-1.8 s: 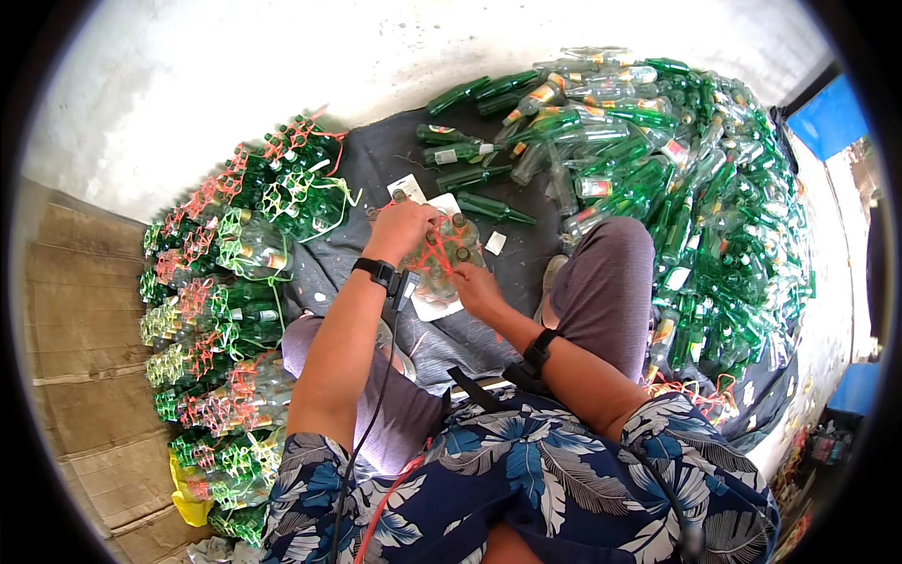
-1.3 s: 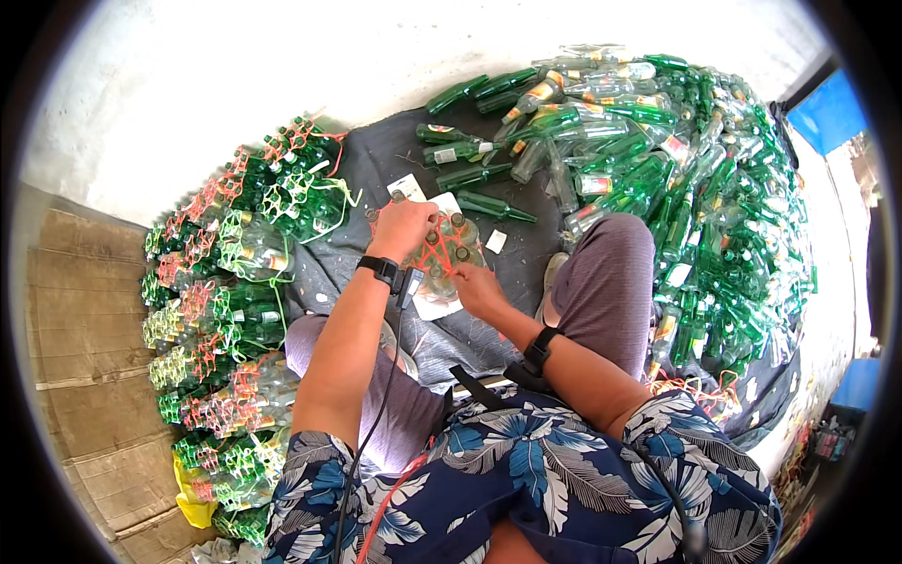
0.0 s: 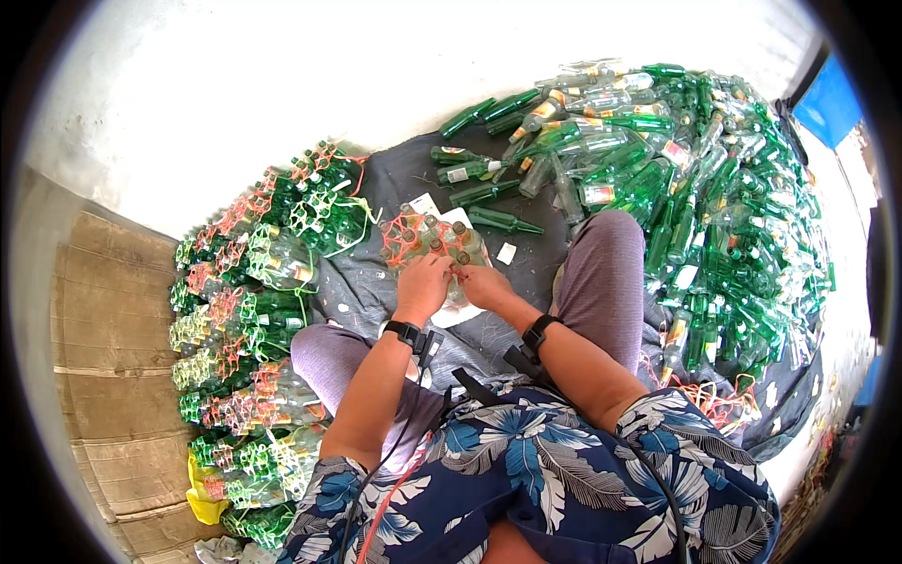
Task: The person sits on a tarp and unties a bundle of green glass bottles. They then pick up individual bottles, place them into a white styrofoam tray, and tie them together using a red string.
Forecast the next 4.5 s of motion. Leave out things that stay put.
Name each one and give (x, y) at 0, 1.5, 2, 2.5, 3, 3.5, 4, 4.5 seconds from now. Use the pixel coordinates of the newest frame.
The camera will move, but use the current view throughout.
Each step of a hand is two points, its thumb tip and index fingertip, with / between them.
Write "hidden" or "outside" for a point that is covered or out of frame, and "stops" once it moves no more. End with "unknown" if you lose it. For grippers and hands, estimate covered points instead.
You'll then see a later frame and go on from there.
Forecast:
left hand: (449, 274)/(450, 265) (455, 258)/(453, 259) (452, 254)/(451, 254) stops
right hand: (463, 278)/(461, 280) (462, 251)/(468, 247) (465, 239)/(473, 239) (473, 242)/(474, 242) (466, 248)/(465, 246) stops

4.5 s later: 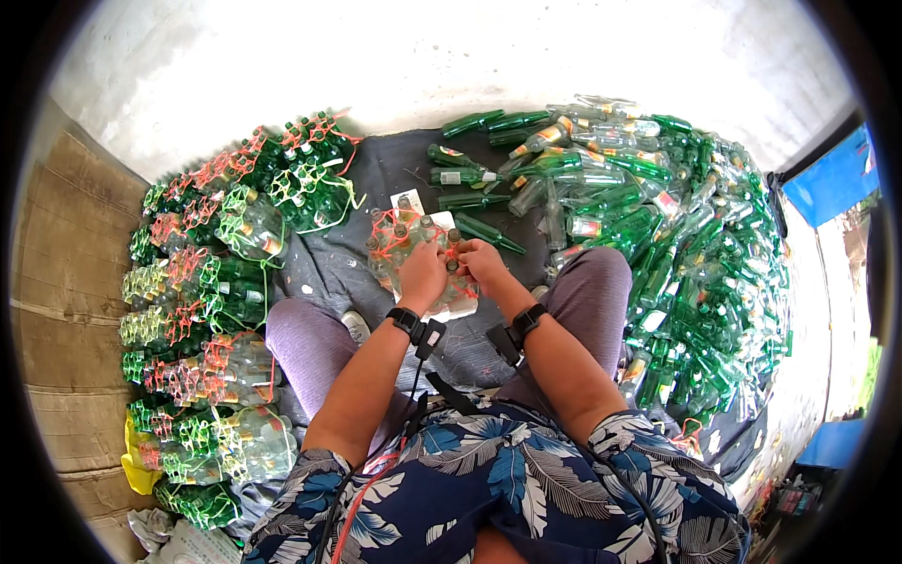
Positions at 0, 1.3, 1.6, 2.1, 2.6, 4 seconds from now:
left hand: (444, 255)/(440, 254) (458, 276)/(450, 259) (456, 274)/(450, 259) (455, 276)/(449, 257) (455, 276)/(448, 259) (460, 276)/(460, 258)
right hand: (458, 257)/(453, 252) (461, 247)/(463, 252) (461, 251)/(462, 259) (470, 249)/(466, 261) (471, 254)/(467, 266) (470, 270)/(471, 271)

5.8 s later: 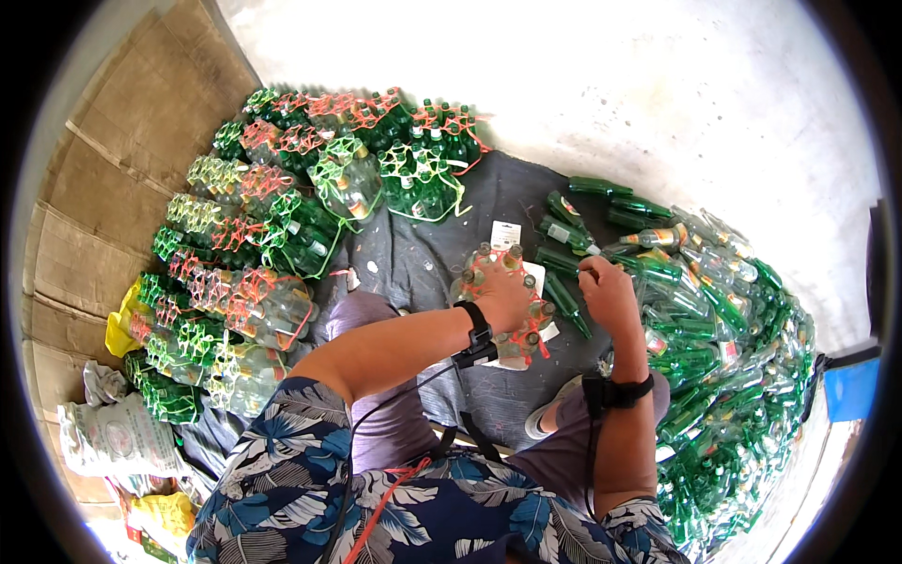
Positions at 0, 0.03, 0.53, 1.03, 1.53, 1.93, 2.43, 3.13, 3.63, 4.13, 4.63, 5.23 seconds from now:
bundle of clear glass bottles tied with red string: (500, 303) (501, 303) (500, 303) (500, 302) (498, 301) (496, 299) (471, 276) (390, 239) stops
left hand: (519, 326)/(512, 297) (518, 326)/(512, 297) (521, 324)/(507, 298) (514, 320)/(509, 298) (505, 314)/(501, 306) (509, 300)/(509, 293) (484, 267)/(472, 254) (385, 227)/(373, 225) (381, 227)/(374, 223) (384, 235)/(380, 219) (384, 234)/(381, 219) (377, 223)/(373, 215)
right hand: (586, 273)/(584, 269) (585, 274)/(583, 269) (573, 278)/(571, 273) (570, 278)/(567, 274) (571, 284)/(569, 280) (573, 280)/(572, 276) (573, 277)/(572, 273) (559, 264)/(557, 261) (564, 260)/(563, 260) (560, 256)/(560, 255) (556, 256)/(556, 257) (589, 240)/(585, 240)

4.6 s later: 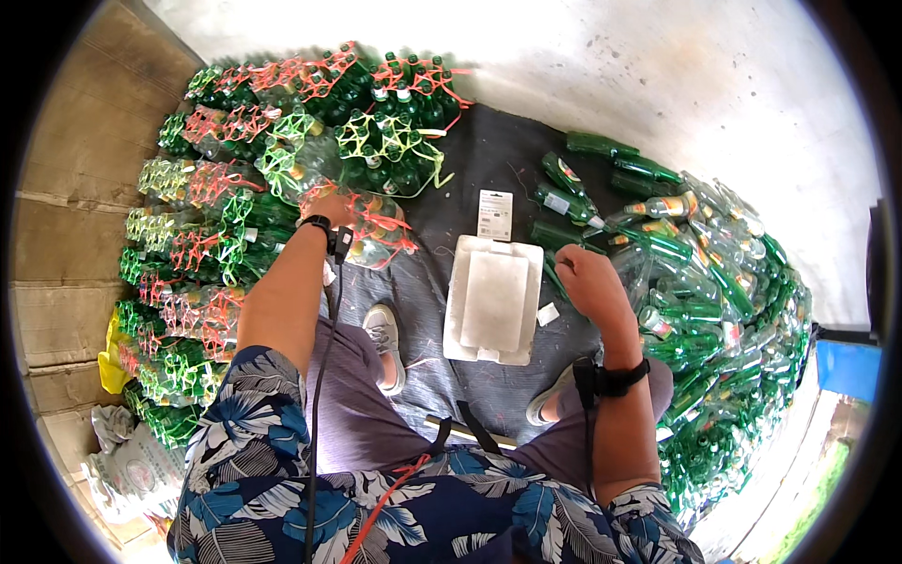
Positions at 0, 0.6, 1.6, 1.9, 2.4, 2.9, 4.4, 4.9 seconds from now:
left hand: (354, 223)/(349, 203) (343, 211)/(338, 201) (530, 363)/(525, 354) (616, 384)/(607, 378) (601, 303)/(600, 300) (596, 305)/(596, 300) (534, 272)/(538, 259) (529, 291)/(533, 274)
right hand: (563, 265)/(562, 263) (605, 249)/(599, 245) (602, 319)/(598, 311) (603, 317)/(599, 312) (606, 333)/(607, 326) (593, 337)/(592, 333) (564, 322)/(562, 324) (566, 324)/(564, 328)

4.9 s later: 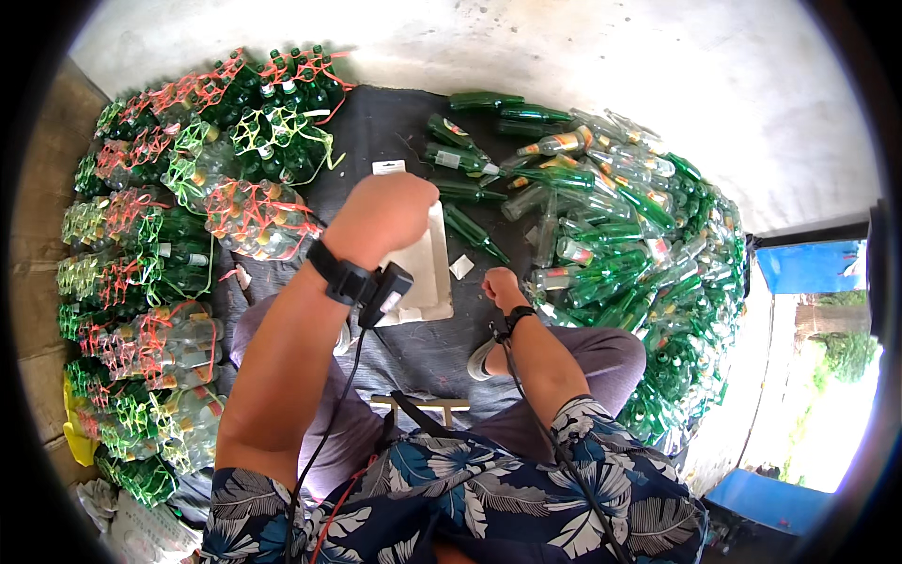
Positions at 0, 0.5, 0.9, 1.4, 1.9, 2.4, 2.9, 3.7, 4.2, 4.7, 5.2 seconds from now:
green glass bottle: (472, 233) (472, 233) (465, 236) (473, 254) (484, 276) (476, 270) (451, 266) (410, 304) stops
left hand: (422, 222)/(423, 207) (444, 273)/(445, 267) (457, 276)/(454, 272) (467, 260)/(460, 261) (458, 224)/(458, 221) (413, 174)/(408, 171) (412, 192)/(413, 182) stops
right hand: (485, 274)/(484, 277) (503, 258)/(505, 251) (489, 268)/(494, 258) (479, 285)/(487, 290) (494, 283)/(498, 296) (504, 243)/(514, 245) (472, 248)/(486, 243) (417, 304)/(431, 292) (413, 309)/(427, 297) (413, 310)/(427, 299) (416, 319)/(422, 300)

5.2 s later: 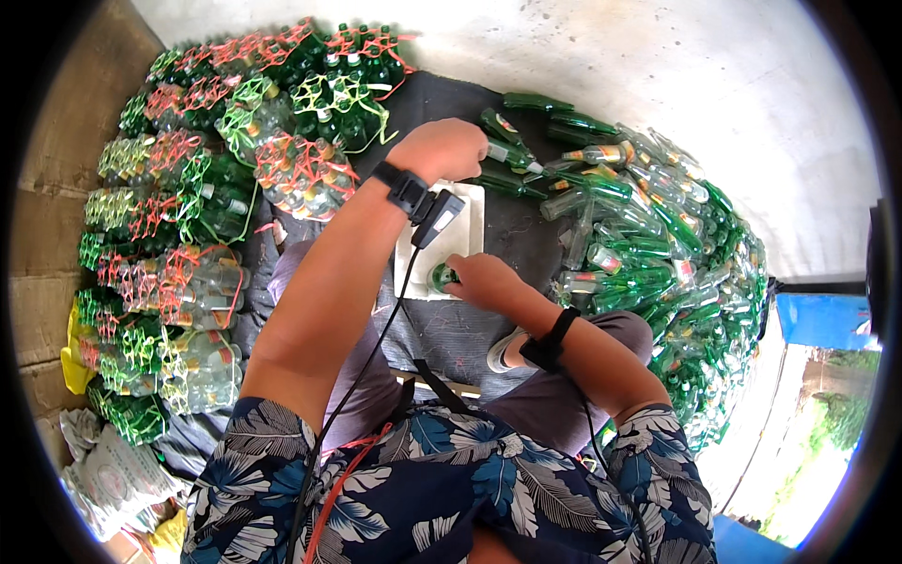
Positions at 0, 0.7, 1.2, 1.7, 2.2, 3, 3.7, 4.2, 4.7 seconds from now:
green glass bottle: (506, 183) (506, 183) (506, 183) (506, 183) (506, 183) (503, 182) (501, 191) (530, 207) (546, 224)
left hand: (468, 169)/(470, 160) (464, 161)/(465, 149) (459, 163)/(460, 154) (473, 190)/(477, 174) (478, 204)/(482, 190) (474, 205)/(483, 188) (474, 209)/(481, 191) (468, 176)/(469, 162) (471, 175)/(474, 157)
right hand: (450, 289)/(458, 272) (472, 287)/(470, 267) (519, 236)/(516, 227) (521, 250)/(521, 258) (532, 209)/(534, 200) (524, 202)/(528, 193) (514, 222)/(523, 217) (538, 222)/(548, 231) (556, 213)/(570, 213)

